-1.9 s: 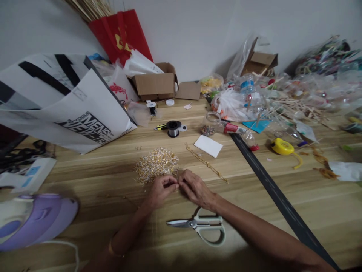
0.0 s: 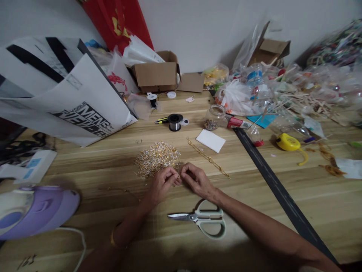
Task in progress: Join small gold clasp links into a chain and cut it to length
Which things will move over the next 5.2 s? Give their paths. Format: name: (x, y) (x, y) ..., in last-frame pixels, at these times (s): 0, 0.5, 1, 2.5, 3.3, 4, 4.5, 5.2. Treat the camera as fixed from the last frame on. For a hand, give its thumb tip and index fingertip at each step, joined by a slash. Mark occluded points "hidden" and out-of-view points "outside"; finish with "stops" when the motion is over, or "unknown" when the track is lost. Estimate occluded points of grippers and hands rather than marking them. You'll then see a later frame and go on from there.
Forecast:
right hand: (182, 175)/(184, 178) (183, 174)/(184, 178) (182, 176)/(183, 178) (183, 175)/(182, 169) (180, 178)/(180, 178) stops

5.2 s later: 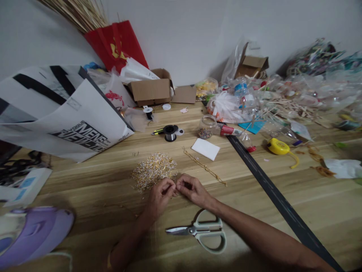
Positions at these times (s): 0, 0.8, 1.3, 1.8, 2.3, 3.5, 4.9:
gold clasp link chain: (174, 193) (173, 194) (172, 195) (165, 197) (164, 198) (172, 195) (163, 198)
left hand: (176, 187)/(175, 190) (176, 190)/(175, 196) (174, 188)/(172, 193) (170, 183)/(168, 189) (164, 175)/(162, 182) (173, 189)/(179, 187) (150, 210)/(151, 212)
right hand: (176, 186)/(178, 190) (177, 185)/(180, 189) (176, 188)/(179, 191) (177, 184)/(180, 188) (179, 181)/(182, 184) (183, 176)/(185, 178) (184, 174)/(186, 177)

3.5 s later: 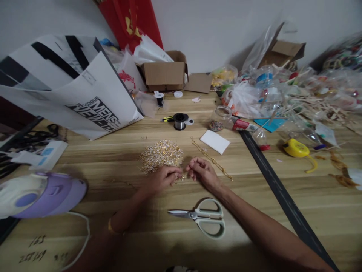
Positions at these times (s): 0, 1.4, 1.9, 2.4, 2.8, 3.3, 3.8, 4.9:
gold clasp link chain: (176, 181) (168, 182) (167, 181) (168, 184) (167, 188) stops
left hand: (178, 175)/(184, 174) (155, 191)/(155, 193) (156, 190)/(156, 191) (157, 193)/(156, 195) (155, 198)/(154, 201) (157, 172)/(160, 172) (160, 161)/(161, 165) (157, 153)/(156, 151)

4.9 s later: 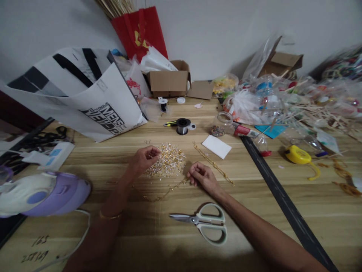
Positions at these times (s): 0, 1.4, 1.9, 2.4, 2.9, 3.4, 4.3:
left hand: (160, 156)/(160, 154) (162, 161)/(162, 164) (154, 177)/(154, 181) (150, 186)/(151, 187) (156, 178)/(157, 182) (162, 174)/(161, 178) (171, 176)/(170, 180)

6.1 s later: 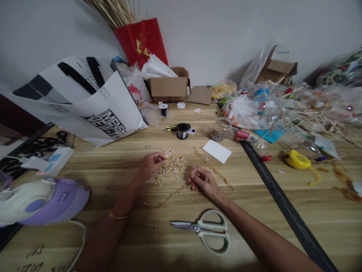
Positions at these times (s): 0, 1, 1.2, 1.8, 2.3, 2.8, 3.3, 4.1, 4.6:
left hand: (167, 161)/(166, 161) (163, 168)/(166, 169) (165, 167)/(165, 169) (165, 164)/(164, 165) (165, 168)/(165, 169) (166, 165)/(165, 167) (165, 165)/(167, 162) (166, 164)/(166, 164) (174, 168)/(176, 167)

